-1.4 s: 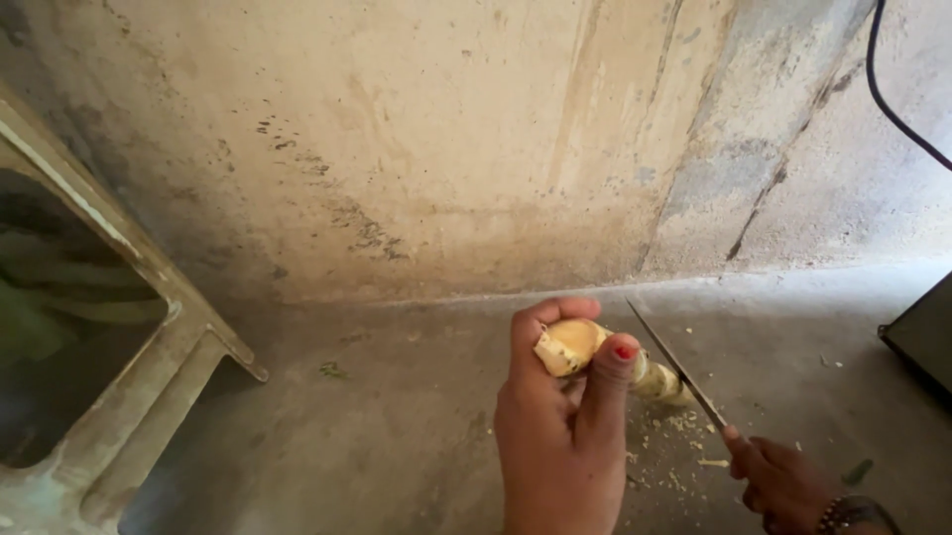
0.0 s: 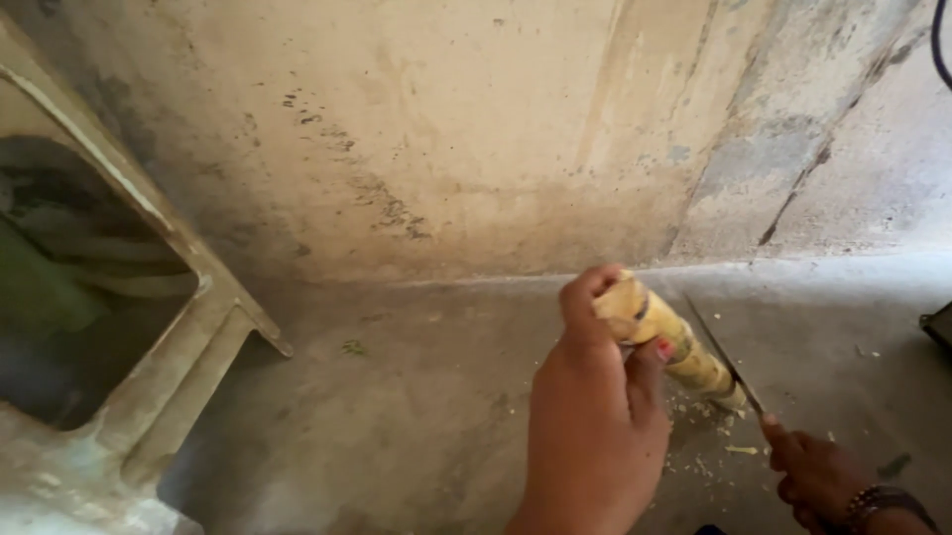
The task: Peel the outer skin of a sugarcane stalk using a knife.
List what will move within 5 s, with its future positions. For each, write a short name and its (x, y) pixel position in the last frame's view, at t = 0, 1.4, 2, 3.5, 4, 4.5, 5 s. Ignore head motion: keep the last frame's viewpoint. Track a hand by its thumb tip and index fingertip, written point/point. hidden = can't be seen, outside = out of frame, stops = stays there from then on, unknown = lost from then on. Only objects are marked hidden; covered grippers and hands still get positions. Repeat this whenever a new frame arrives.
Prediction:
yellow sugarcane stalk: (672, 342) (658, 342) (672, 332) (650, 342) (628, 339) (648, 340) (665, 328)
long knife with black handle: (729, 366) (711, 372) (729, 373) (696, 351) (714, 367) (701, 339) (685, 303)
left hand: (654, 341)/(613, 280) (648, 329)/(598, 293) (653, 330)/(613, 269) (635, 310)/(572, 311) (618, 305)/(560, 309) (636, 325)/(593, 290) (635, 302)/(602, 279)
right hand: (768, 416)/(778, 466) (764, 429)/(779, 470) (765, 434)/(777, 477) (752, 427)/(764, 464) (764, 426)/(780, 475) (747, 412)/(758, 461) (736, 407)/(741, 453)

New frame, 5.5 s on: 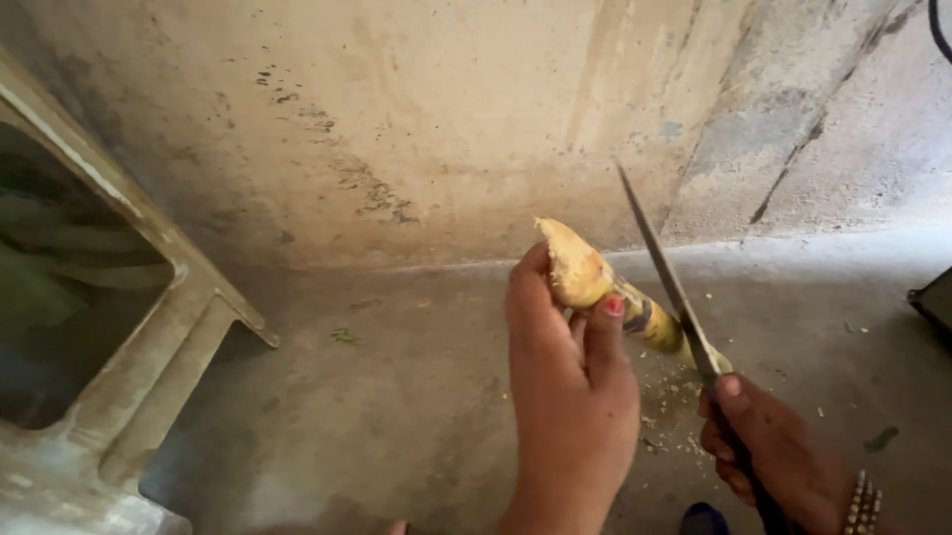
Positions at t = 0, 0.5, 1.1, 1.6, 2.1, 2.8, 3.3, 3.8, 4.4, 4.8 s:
yellow sugarcane stalk: (632, 306) (605, 334) (635, 321) (614, 321) (600, 347) (590, 377) (624, 383) (591, 363) (588, 369) (607, 376)
long knife with black handle: (671, 282) (688, 344) (715, 348) (679, 320) (676, 314) (678, 348) (696, 358) (610, 331) (624, 334) (702, 361)
left hand: (606, 293)/(563, 245) (504, 264)/(526, 280) (547, 272)/(554, 227) (499, 266)/(541, 252) (534, 263)/(532, 279) (477, 305)/(489, 370) (511, 312)/(511, 383) (416, 258)/(467, 305) (367, 310)/(461, 365) (407, 292)/(475, 354)
right hand: (726, 373)/(710, 421) (721, 386)/(733, 443) (746, 391)/(755, 447) (717, 374)/(724, 424) (723, 382)/(726, 433) (726, 398)/(735, 453) (734, 404)/(752, 449) (681, 407)/(696, 436) (678, 392)/(689, 435) (741, 411)/(765, 454)

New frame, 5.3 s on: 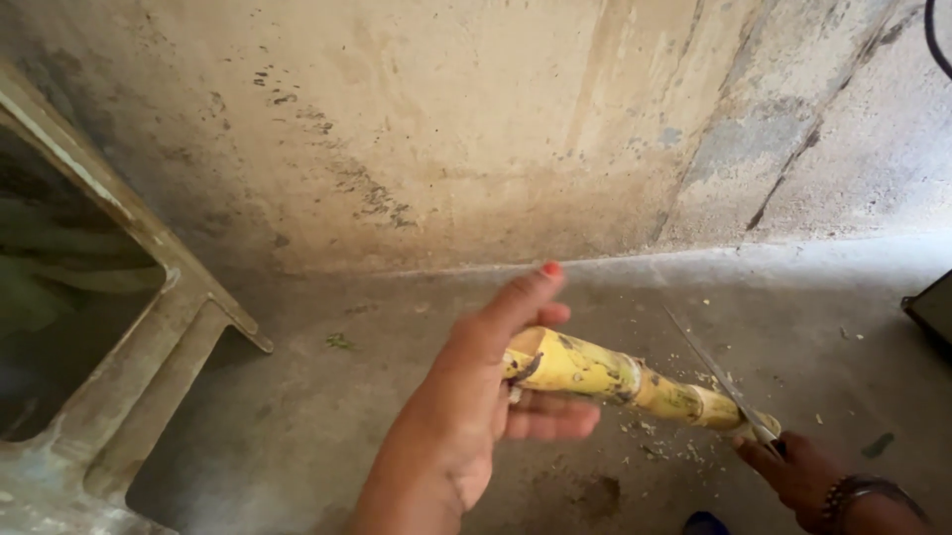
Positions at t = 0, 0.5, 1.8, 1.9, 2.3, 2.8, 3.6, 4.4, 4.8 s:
yellow sugarcane stalk: (634, 382) (627, 359) (614, 332) (623, 330) (633, 338) (617, 348) (644, 345) (630, 345) (643, 344)
long knife with black handle: (717, 372) (657, 335) (709, 349) (699, 334) (697, 338) (659, 312) (692, 314) (680, 313) (661, 312)
left hand: (540, 274)/(556, 325) (526, 323)/(543, 291) (561, 352)/(541, 282) (570, 347)/(553, 277) (592, 325)/(558, 296) (575, 327)/(520, 280) (611, 316)/(569, 290) (594, 328)/(546, 298) (627, 307)/(559, 300)
right hand: (739, 442)/(775, 469) (717, 408)/(717, 441) (749, 405)/(758, 460) (743, 402)/(751, 450) (732, 405)/(748, 450) (704, 396)/(715, 448) (738, 387)/(744, 445) (720, 385)/(724, 438) (710, 392)/(708, 416)

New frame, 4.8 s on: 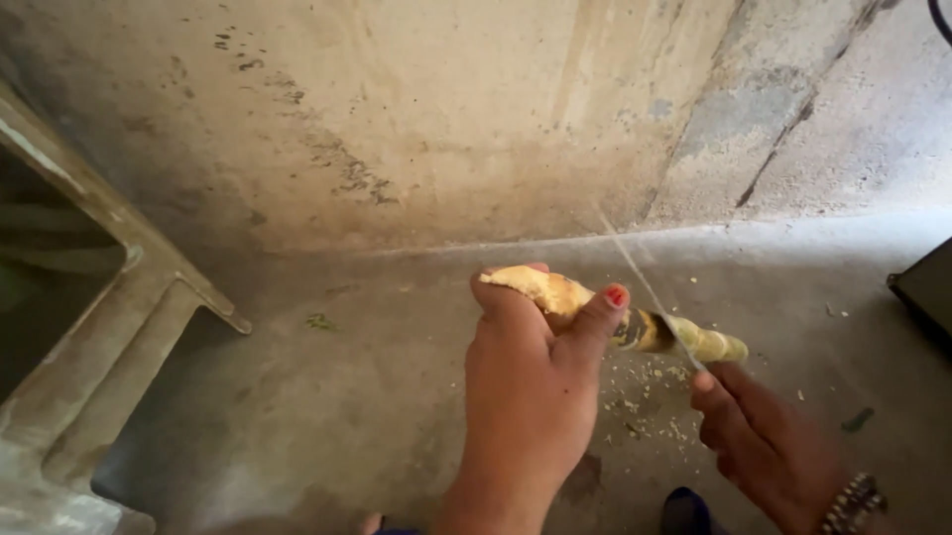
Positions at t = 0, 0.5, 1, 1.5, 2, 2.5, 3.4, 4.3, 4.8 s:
yellow sugarcane stalk: (631, 328) (642, 328) (640, 329) (630, 324) (632, 332) (637, 357) (598, 345) (578, 345) (574, 351)
long knife with black handle: (652, 294) (688, 293) (696, 321) (721, 343) (682, 301) (669, 316) (672, 300) (673, 321) (670, 334)
left hand: (614, 289)/(543, 280) (644, 285)/(556, 276) (649, 290)/(554, 284) (606, 279)/(538, 263) (597, 282)/(566, 260) (549, 318)/(554, 326) (455, 283)/(488, 354) (355, 315)/(467, 280) (389, 310)/(419, 364)
right hand: (699, 377)/(696, 401) (726, 370)/(736, 402) (732, 374)/(747, 419) (749, 392)/(767, 440) (722, 381)/(725, 412) (725, 382)/(713, 413) (733, 366)/(729, 426) (706, 395)/(725, 422) (713, 391)/(733, 431)

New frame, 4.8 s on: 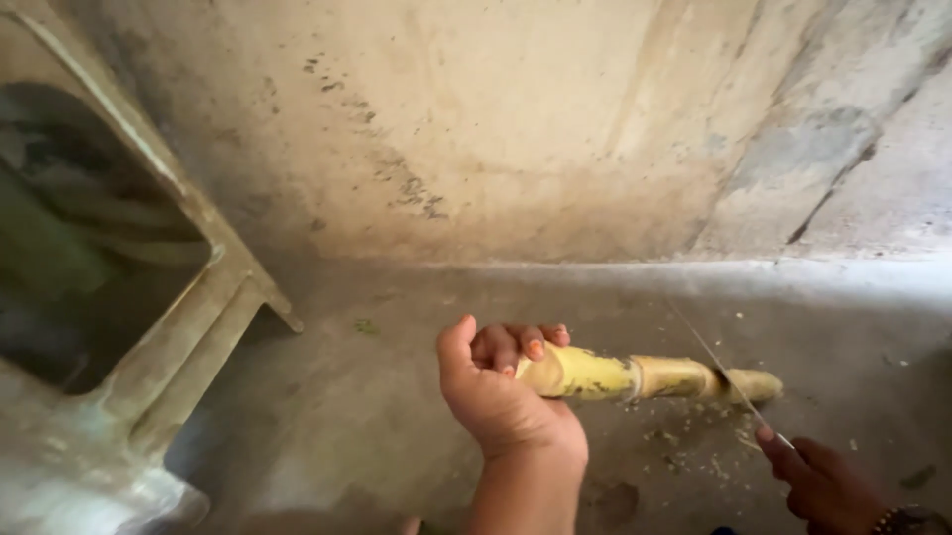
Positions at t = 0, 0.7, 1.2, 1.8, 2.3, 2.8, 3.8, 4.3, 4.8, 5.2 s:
yellow sugarcane stalk: (640, 376) (662, 376) (651, 375) (655, 377) (650, 383) (670, 368) (636, 365) (652, 365) (652, 369) (662, 370)
long knife with black handle: (720, 367) (709, 332) (740, 380) (747, 384) (744, 381) (745, 367) (673, 344) (735, 364) (689, 313) (693, 337)
left hand: (462, 321)/(487, 374) (506, 288)/(537, 365) (493, 288)/(517, 357) (515, 286)/(533, 354) (454, 304)/(527, 329) (584, 258)/(584, 316) (561, 305)/(554, 313) (590, 296)/(587, 311) (579, 307)/(569, 318) (588, 300)/(584, 321)
right hand: (765, 431)/(784, 475) (761, 407)/(775, 464) (775, 428)/(794, 471) (777, 435)/(797, 488) (773, 433)/(807, 488) (765, 429)/(794, 482) (717, 408)/(741, 460) (777, 413)/(792, 473) (756, 402)/(769, 461) (748, 399)/(754, 453)

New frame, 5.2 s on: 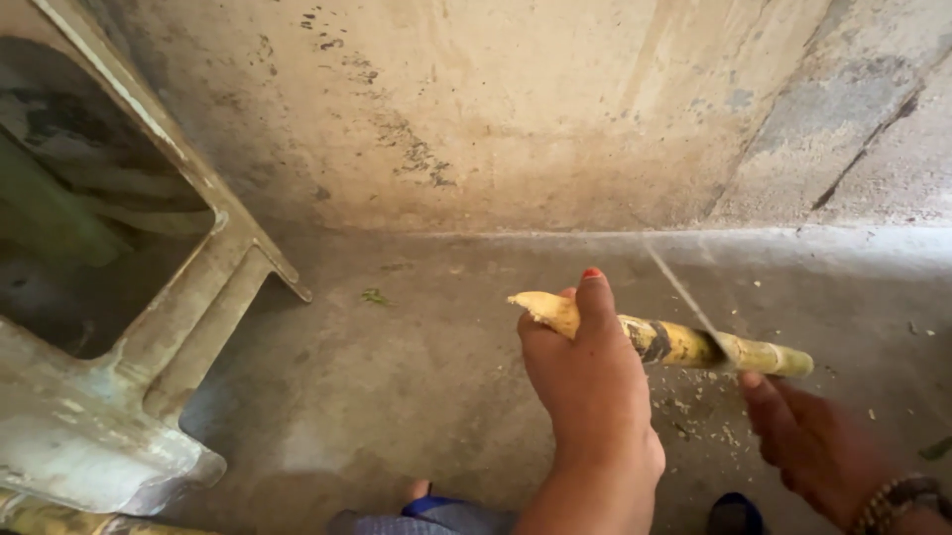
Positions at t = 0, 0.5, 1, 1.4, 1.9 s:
yellow sugarcane stalk: (663, 342) (672, 340) (679, 329) (683, 329) (671, 337)
long knife with black handle: (696, 309) (718, 292) (700, 291) (758, 338) (751, 334)
left hand: (586, 271)/(582, 293) (624, 302)/(602, 285) (646, 278)/(588, 273) (625, 265)/(599, 254) (485, 268)/(523, 279)
right hand: (752, 371)/(757, 425) (784, 370)/(793, 437) (758, 366)/(776, 431) (788, 384)/(800, 435) (777, 391)/(796, 447)

